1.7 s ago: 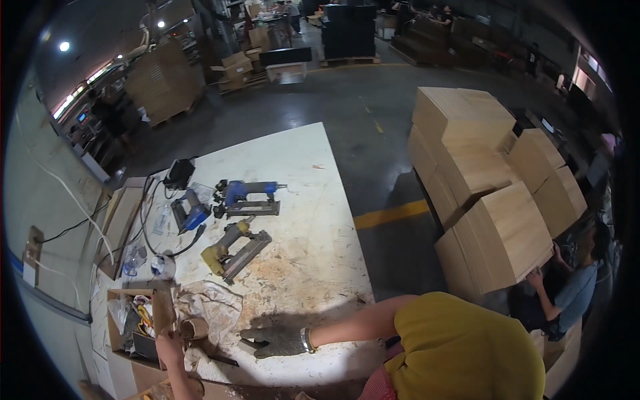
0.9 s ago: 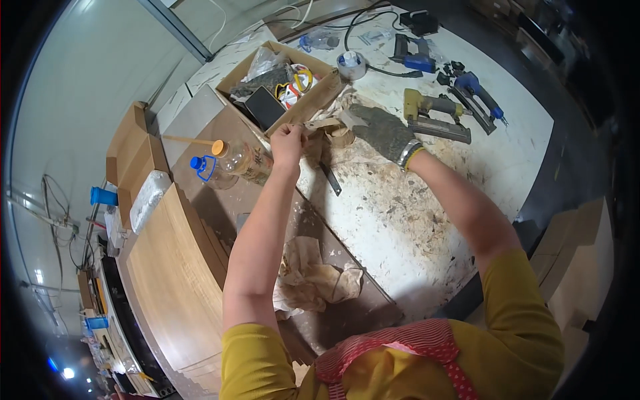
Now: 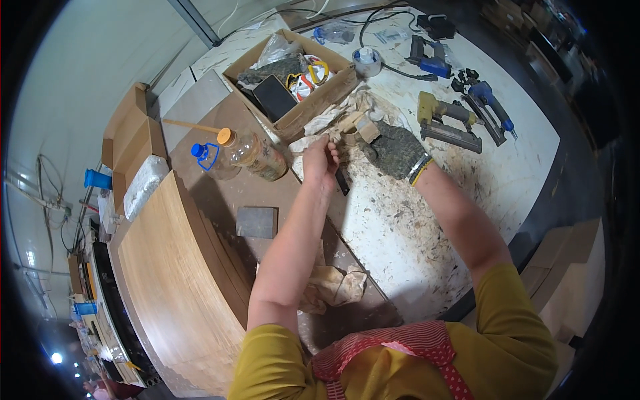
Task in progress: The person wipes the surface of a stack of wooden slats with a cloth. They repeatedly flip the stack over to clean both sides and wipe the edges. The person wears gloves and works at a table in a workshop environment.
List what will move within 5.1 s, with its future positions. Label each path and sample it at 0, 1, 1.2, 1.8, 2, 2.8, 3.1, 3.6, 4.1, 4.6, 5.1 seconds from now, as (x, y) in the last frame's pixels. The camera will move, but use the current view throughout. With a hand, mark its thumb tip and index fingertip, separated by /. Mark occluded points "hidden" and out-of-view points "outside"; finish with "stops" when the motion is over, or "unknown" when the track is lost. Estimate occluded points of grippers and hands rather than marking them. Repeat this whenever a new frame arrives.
small flat scraper block: (366, 128) (376, 118) (366, 100) (394, 152) (387, 238) (339, 385) (334, 377) (305, 384) (242, 397) (321, 387) (296, 381)
small thin applicator stick: (335, 140) (338, 122) (342, 110) hidden hidden hidden hidden hidden hidden hidden hidden
left hand: (325, 133)/(327, 138) (328, 120)/(323, 129) (341, 116)/(333, 121) (319, 137)/(306, 113) (233, 213)/(225, 214) (156, 321)/(152, 307) (156, 318)/(152, 304) stops
right hand: (373, 142)/(364, 137) (388, 115)/(377, 114) (371, 122)/(365, 113) (404, 163)/(392, 158) (398, 252)/(383, 238) (337, 392)/(347, 379) (333, 383)/(340, 374) (306, 389)/(309, 381) outside/(244, 395) (316, 393)/(327, 384) (296, 387)/(300, 379)

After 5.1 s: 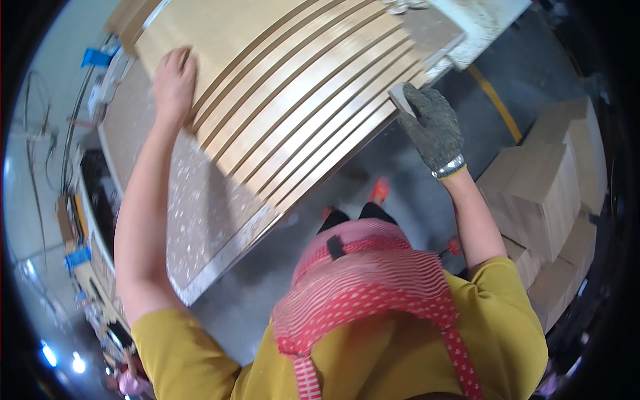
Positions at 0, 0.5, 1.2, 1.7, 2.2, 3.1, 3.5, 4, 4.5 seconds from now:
small flat scraper block: (401, 99) (308, 194) (374, 106) (317, 164) (419, 50) (425, 49) (350, 90) (315, 132) (391, 38)
right hand: (403, 115)/(407, 88) (320, 209)/(311, 179) (380, 119)/(382, 93) (329, 180)/(321, 155) (421, 63)/(424, 44) (422, 61)/(429, 43) (356, 106)/(355, 77) (324, 151)/(312, 126) (392, 50)/(393, 30)

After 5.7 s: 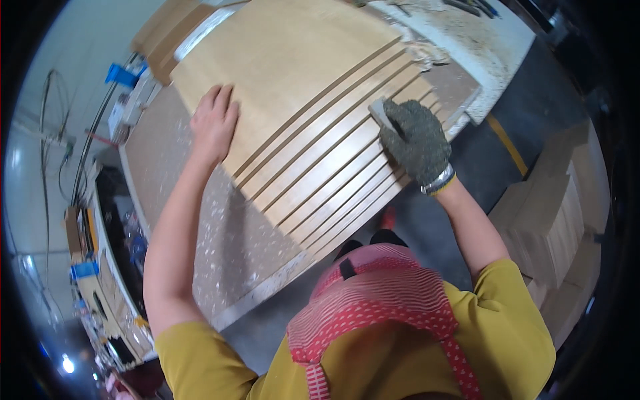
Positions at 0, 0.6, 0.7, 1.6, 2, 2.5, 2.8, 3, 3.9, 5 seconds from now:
small flat scraper block: (381, 114) (378, 117) (422, 83) (311, 154) (411, 53) (240, 200) (317, 117) (431, 42) (283, 161) (302, 134)
right hand: (387, 130)/(389, 105) (379, 134)/(383, 110) (420, 94)/(426, 77) (321, 168)/(315, 141) (416, 63)/(419, 48) (259, 205)/(258, 192) (326, 136)/(322, 107) (430, 50)/(436, 39) (284, 179)/(283, 152) (316, 148)/(313, 119)

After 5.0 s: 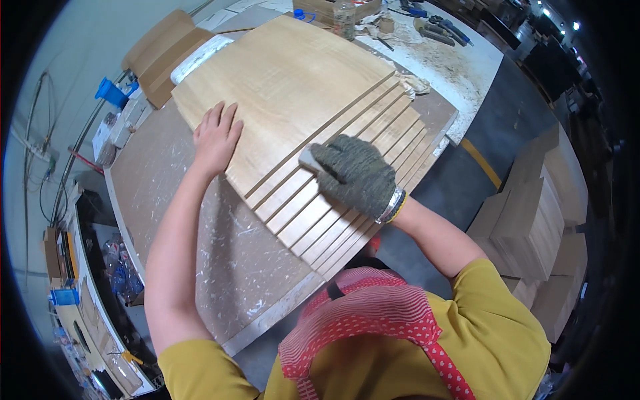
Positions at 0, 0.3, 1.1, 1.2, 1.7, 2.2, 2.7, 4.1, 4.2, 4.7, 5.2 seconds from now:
small flat scraper block: (312, 161) (393, 89) (242, 192) (248, 184) (417, 68) (278, 224) (289, 208) (402, 115) (379, 133) (377, 135) (445, 75)
left hand: (238, 124)/(232, 105) (230, 131)/(224, 112) (243, 123)/(237, 103) (240, 126)/(233, 106) (231, 131)/(226, 111) (239, 124)/(232, 104) (239, 123)/(231, 104) (220, 132)/(217, 114) stops
right hand: (326, 173)/(322, 147) (395, 102)/(393, 85) (273, 198)/(261, 172) (272, 196)/(264, 175) (415, 81)/(416, 63) (304, 235)/(288, 208) (310, 214)/(300, 191) (389, 154)/(375, 136) (371, 166)/(359, 153) (377, 164)/(365, 137) (446, 85)/(444, 82)

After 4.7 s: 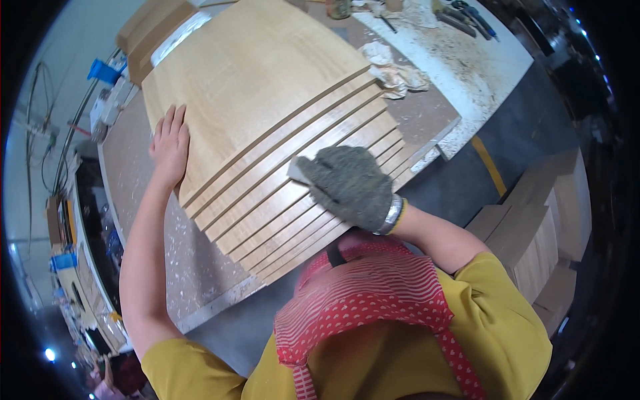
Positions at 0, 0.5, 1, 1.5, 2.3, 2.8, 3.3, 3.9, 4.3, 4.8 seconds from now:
small flat scraper block: (298, 171) (451, 75) (415, 14) (418, 12) (418, 12) (418, 12) hidden hidden hidden hidden
stained white cloth: (393, 72) (393, 72) (393, 72) (375, 64) (360, 37) (287, 63) (181, 143) (119, 254) (151, 269) (150, 239)
left hand: (182, 128)/(181, 108) (178, 132)/(177, 113) (171, 143)/(168, 125) (177, 137)/(174, 117) (194, 125)/(194, 102) (192, 124)/(193, 101) (186, 117)/(187, 95) (194, 115)/(196, 92) stops
right hand: (327, 183)/(315, 151) (452, 86)/(451, 81) (416, 25)/(415, 18) (381, 82)/(374, 65) (374, 55)/(374, 49) (313, 78)/(307, 57) (254, 129)/(255, 106) (195, 209)/(175, 192) (187, 244)/(174, 232) (191, 232)/(187, 219)

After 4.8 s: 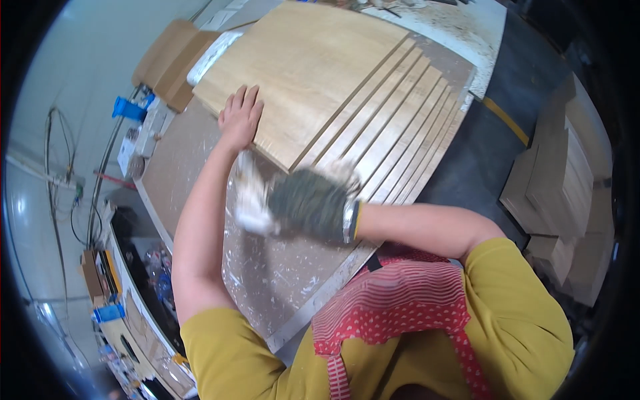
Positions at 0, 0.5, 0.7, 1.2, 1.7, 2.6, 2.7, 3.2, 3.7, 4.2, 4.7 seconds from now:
stained white cloth: (262, 200) (430, 95) (415, 83) (392, 91) (327, 146) (338, 147) (324, 155) (345, 138) (351, 126) (333, 136) (372, 91)
left hand: (261, 104)/(255, 88) (268, 103)/(261, 83) (295, 150)/(280, 112) (293, 176)/(279, 141) (282, 114)/(273, 95) (282, 113)/(273, 94) (284, 112)/(275, 93) (276, 106)/(269, 89) (278, 101)/(271, 83) (273, 103)/(268, 86) (273, 102)/(268, 85)
right hand: (291, 208)/(283, 195) (444, 104)/(437, 87) (423, 92)/(419, 76) (393, 101)/(391, 87) (322, 185)/(313, 171) (341, 163)/(342, 158) (333, 171)/(336, 163) (352, 163)/(348, 148) (380, 106)/(376, 100) (354, 125)/(358, 116) (409, 71)/(405, 70)

